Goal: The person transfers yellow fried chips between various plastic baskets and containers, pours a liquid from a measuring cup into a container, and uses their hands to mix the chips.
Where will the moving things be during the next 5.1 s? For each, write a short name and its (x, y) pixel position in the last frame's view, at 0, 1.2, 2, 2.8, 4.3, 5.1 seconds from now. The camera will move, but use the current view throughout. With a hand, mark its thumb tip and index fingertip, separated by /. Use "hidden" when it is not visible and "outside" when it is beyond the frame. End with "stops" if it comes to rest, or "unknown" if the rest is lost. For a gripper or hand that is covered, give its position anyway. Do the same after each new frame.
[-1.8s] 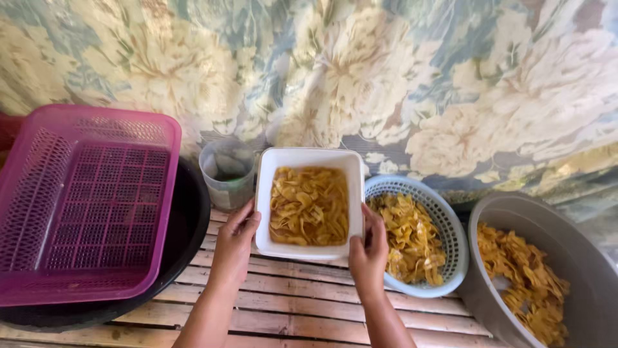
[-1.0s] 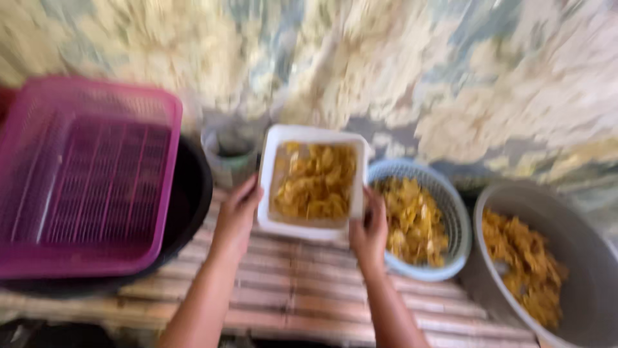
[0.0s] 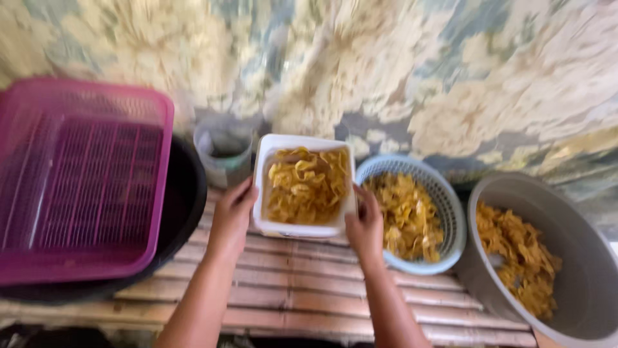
left hand: (256, 191)/(260, 180) (259, 194)/(254, 178) (256, 189)/(259, 178) (258, 199)/(256, 186) (256, 203)/(254, 185) (252, 193)/(249, 176)
right hand: (354, 220)/(358, 191) (356, 208)/(360, 179) (355, 219)/(358, 190) (354, 218)/(359, 187) (354, 222)/(361, 189) (350, 217)/(357, 184)

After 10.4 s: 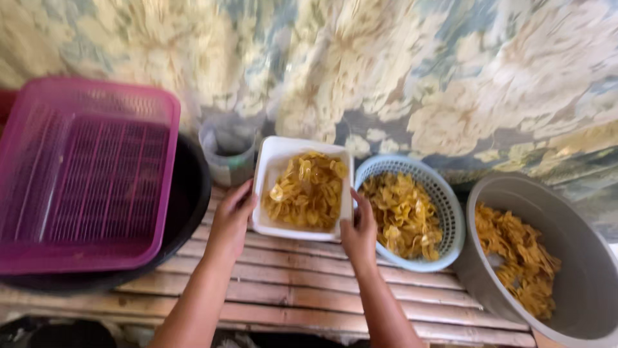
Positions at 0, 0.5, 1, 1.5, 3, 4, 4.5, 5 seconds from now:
left hand: (256, 196)/(259, 182) (254, 199)/(257, 186) (255, 198)/(260, 187) (256, 199)/(257, 187) (254, 201)/(255, 186) (251, 203)/(252, 188) stops

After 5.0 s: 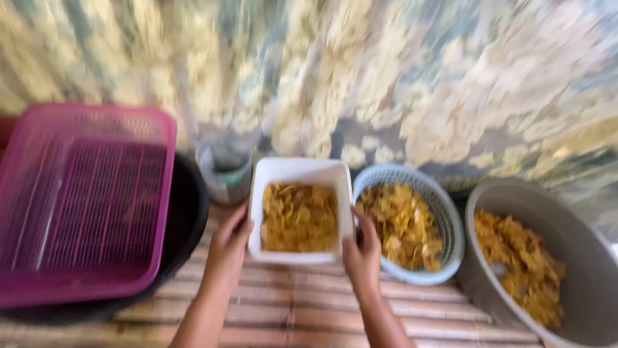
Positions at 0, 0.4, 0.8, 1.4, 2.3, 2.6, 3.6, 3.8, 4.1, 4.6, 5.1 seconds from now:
white square plastic tub of chips: (300, 210) (300, 205) (302, 209) (304, 203) (301, 211) (308, 196) (300, 207) (297, 210) (302, 202) stops

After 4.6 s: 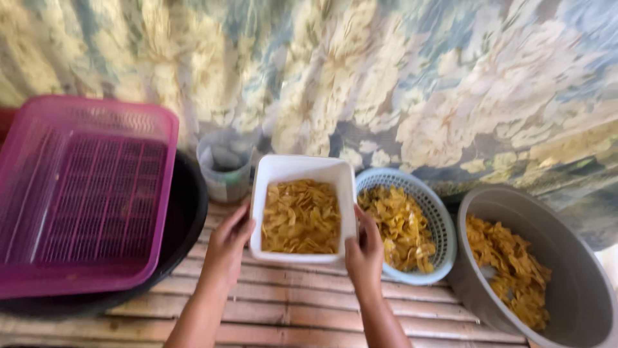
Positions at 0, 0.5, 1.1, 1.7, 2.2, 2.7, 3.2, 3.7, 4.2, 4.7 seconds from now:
right hand: (351, 241)/(355, 209) (350, 235)/(356, 205) (348, 231)/(354, 202) (345, 245)/(350, 215) stops

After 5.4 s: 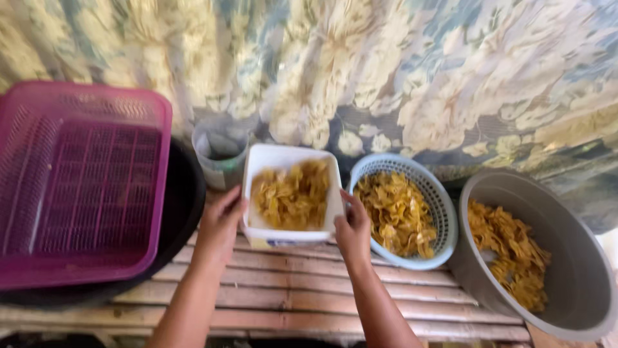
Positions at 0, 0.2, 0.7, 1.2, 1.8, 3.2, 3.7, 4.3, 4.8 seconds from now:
light blue round plastic colander: (401, 211) (401, 211) (401, 211) (399, 208) (409, 183) (428, 163) (162, 96) (48, 87) outside
batch of yellow fried chips: (396, 214) (396, 214) (396, 214) (395, 210) (401, 187) (419, 167) (206, 105) (110, 158) (105, 197)
left hand: (245, 202)/(246, 188) (246, 198)/(245, 185) (245, 197)/(239, 186) (376, 233)/(346, 216) (373, 209)/(348, 178) unknown
right hand: (342, 229)/(346, 202) (341, 217)/(346, 190) (381, 189)/(382, 172) (424, 175)/(432, 169) (449, 159)/(451, 146) (485, 156)/(491, 153) (264, 49)/(262, 24) (116, 33)/(112, 20) (50, 69)/outside

